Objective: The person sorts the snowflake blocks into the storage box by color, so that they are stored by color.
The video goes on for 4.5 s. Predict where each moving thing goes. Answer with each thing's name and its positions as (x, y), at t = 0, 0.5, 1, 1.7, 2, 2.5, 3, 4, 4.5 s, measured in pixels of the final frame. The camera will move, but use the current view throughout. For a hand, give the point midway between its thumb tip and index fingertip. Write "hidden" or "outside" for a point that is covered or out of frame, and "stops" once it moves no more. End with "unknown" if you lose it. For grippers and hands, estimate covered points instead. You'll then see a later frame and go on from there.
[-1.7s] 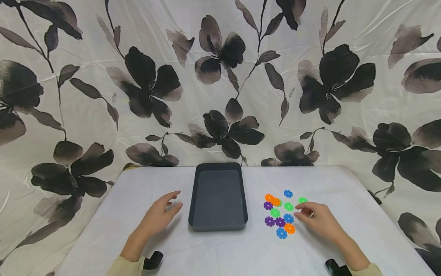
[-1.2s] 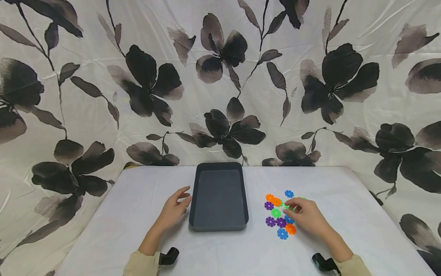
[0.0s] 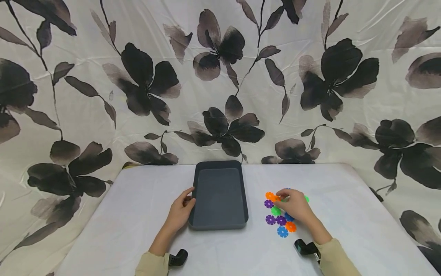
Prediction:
orange snowflake block: (276, 199) (276, 199) (276, 199) (275, 199) (274, 197) (272, 193) (263, 180) (226, 167) (217, 169)
right hand: (268, 198) (268, 198) (268, 199) (267, 198) (266, 195) (264, 191) (256, 179) (220, 166) (211, 167)

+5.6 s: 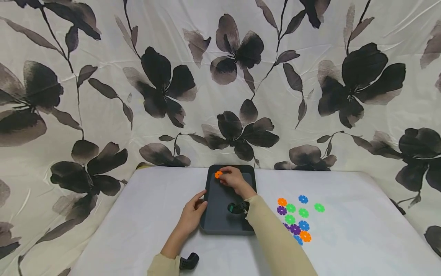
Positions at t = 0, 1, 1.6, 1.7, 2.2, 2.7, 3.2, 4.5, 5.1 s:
right hand: (213, 172) (209, 173) (209, 173) (209, 173) (209, 173) (209, 174) (209, 175) (218, 164) (248, 171)

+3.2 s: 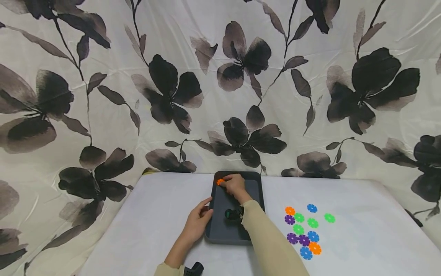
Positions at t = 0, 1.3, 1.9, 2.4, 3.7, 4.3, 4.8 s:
right hand: (215, 180) (223, 170) (255, 177) (278, 190) (282, 206) stops

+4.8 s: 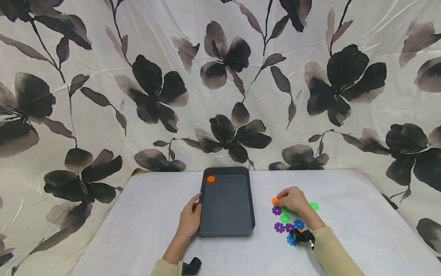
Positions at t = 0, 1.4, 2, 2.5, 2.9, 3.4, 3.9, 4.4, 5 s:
orange snowflake block: (276, 201) (272, 185) (264, 180) (251, 172) (240, 169) (230, 168) (226, 170) (220, 173) (219, 176)
right hand: (269, 201) (266, 183) (258, 177) (245, 170) (234, 167) (225, 166) (222, 167) (217, 170) (215, 172)

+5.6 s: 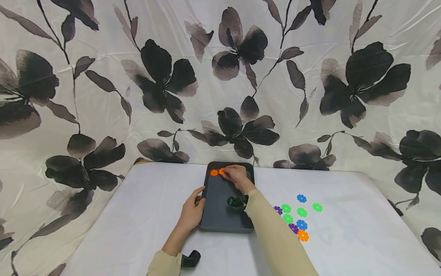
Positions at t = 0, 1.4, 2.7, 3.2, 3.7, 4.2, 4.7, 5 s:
right hand: (217, 168) (218, 169) (218, 169) (218, 169) (217, 164) (231, 160) (262, 176) (285, 191)

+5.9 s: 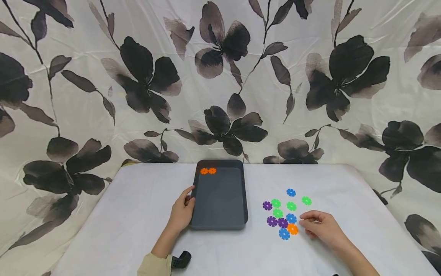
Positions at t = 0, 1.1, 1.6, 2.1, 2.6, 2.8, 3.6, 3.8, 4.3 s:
orange snowflake block: (293, 229) (293, 229) (291, 228) (291, 228) (291, 227) (291, 228) (292, 219) (285, 208) (258, 182)
right hand: (291, 218) (283, 225) (282, 227) (282, 226) (280, 226) (281, 227) (284, 213) (277, 201) (252, 177)

